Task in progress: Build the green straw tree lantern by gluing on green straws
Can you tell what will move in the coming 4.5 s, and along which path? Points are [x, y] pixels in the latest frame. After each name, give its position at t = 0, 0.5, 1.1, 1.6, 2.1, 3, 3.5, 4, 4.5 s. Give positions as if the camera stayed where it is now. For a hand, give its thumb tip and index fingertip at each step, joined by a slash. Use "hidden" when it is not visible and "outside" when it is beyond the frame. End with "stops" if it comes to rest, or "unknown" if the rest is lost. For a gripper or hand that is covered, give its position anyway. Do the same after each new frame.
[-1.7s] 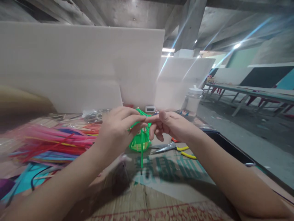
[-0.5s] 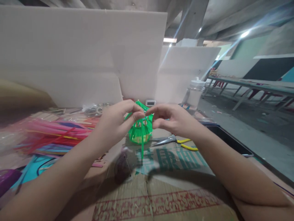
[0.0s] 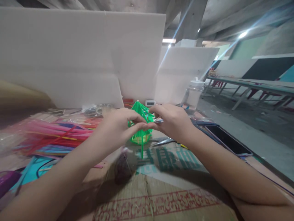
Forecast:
left hand: [148, 124]/[146, 128] [140, 109]/[142, 113] [139, 111]/[141, 108] [142, 111]/[137, 124] [113, 103]/[113, 103] [136, 107]/[137, 103] [138, 110]/[137, 104] stops
right hand: [144, 128]/[150, 115] [151, 110]/[141, 120] [161, 108]/[135, 114] [142, 127]/[148, 130] [158, 126]/[157, 129] [166, 131]/[174, 138] [147, 140]/[153, 147] [148, 135]/[152, 140] [155, 133]/[158, 137]

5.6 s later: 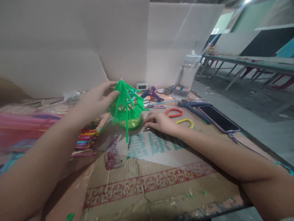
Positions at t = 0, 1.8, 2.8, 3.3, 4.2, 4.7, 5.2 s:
green straw tree lantern: [126, 105] [121, 106] [116, 106] [119, 106] [123, 106] stops
green straw piece: [127, 131] [125, 134] [123, 135] [126, 136] [130, 135] [127, 137] [128, 137]
left hand: [121, 92]/[121, 84] [120, 91]/[122, 85] [119, 92]/[121, 82] [123, 93]/[124, 83] [126, 95]/[129, 84] stops
right hand: [145, 125]/[144, 123] [171, 108]/[161, 100] [181, 124]/[172, 119] unknown

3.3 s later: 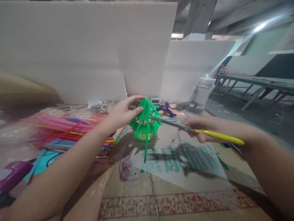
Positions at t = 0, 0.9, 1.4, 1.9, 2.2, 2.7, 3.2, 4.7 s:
red and yellow handled scissors: [194, 137] [192, 134] [190, 134] [188, 132] [185, 132] [192, 133] [178, 133] [178, 132]
green straw piece: [146, 148] [148, 148] [146, 149] [146, 150] [140, 148] [155, 148] stops
left hand: [145, 108]/[146, 99] [148, 110]/[150, 100] [148, 111]/[150, 101] [147, 110]/[149, 100] [146, 109]/[148, 100] [142, 106]/[142, 98] [140, 105]/[140, 97] [142, 108]/[140, 96]

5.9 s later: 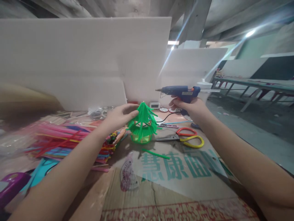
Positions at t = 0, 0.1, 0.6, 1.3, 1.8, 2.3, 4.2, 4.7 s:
blue hot glue gun: [181, 93] [179, 92] [178, 110] [176, 114] [175, 113] [174, 114] [177, 115] [177, 116]
right hand: [173, 101]/[172, 98] [171, 102]/[170, 101] [168, 117]/[171, 122] [165, 122]/[165, 118] [165, 122]/[166, 119] [165, 122]/[164, 117] [167, 126]/[160, 113] [167, 127]/[160, 115]

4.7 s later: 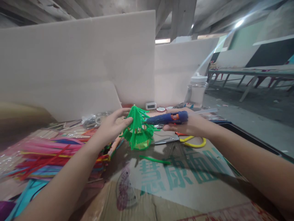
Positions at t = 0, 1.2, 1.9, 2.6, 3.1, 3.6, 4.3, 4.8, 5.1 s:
right hand: [161, 130]/[154, 118] [161, 132]/[153, 120] [163, 132]/[155, 118] [161, 132]/[157, 119] [161, 132]/[153, 118] [161, 131]/[159, 120] [162, 126]/[161, 118] [163, 129]/[160, 119] [162, 129]/[158, 117]

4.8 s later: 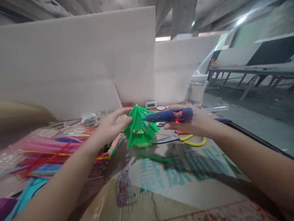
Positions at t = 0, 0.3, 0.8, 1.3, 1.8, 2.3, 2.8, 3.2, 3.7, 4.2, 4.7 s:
blue hot glue gun: [171, 115] [170, 115] [170, 115] [170, 117] [170, 117] [170, 117] [170, 119] [170, 121] [171, 117] [172, 115] [176, 102]
right hand: [162, 127]/[160, 117] [162, 127]/[158, 116] [162, 128]/[160, 118] [162, 129]/[159, 115] [162, 130]/[161, 118] [161, 131]/[160, 119] [161, 131]/[158, 118] [162, 134]/[161, 122] [163, 129]/[160, 113] [162, 127]/[163, 115] [171, 109]/[173, 110]

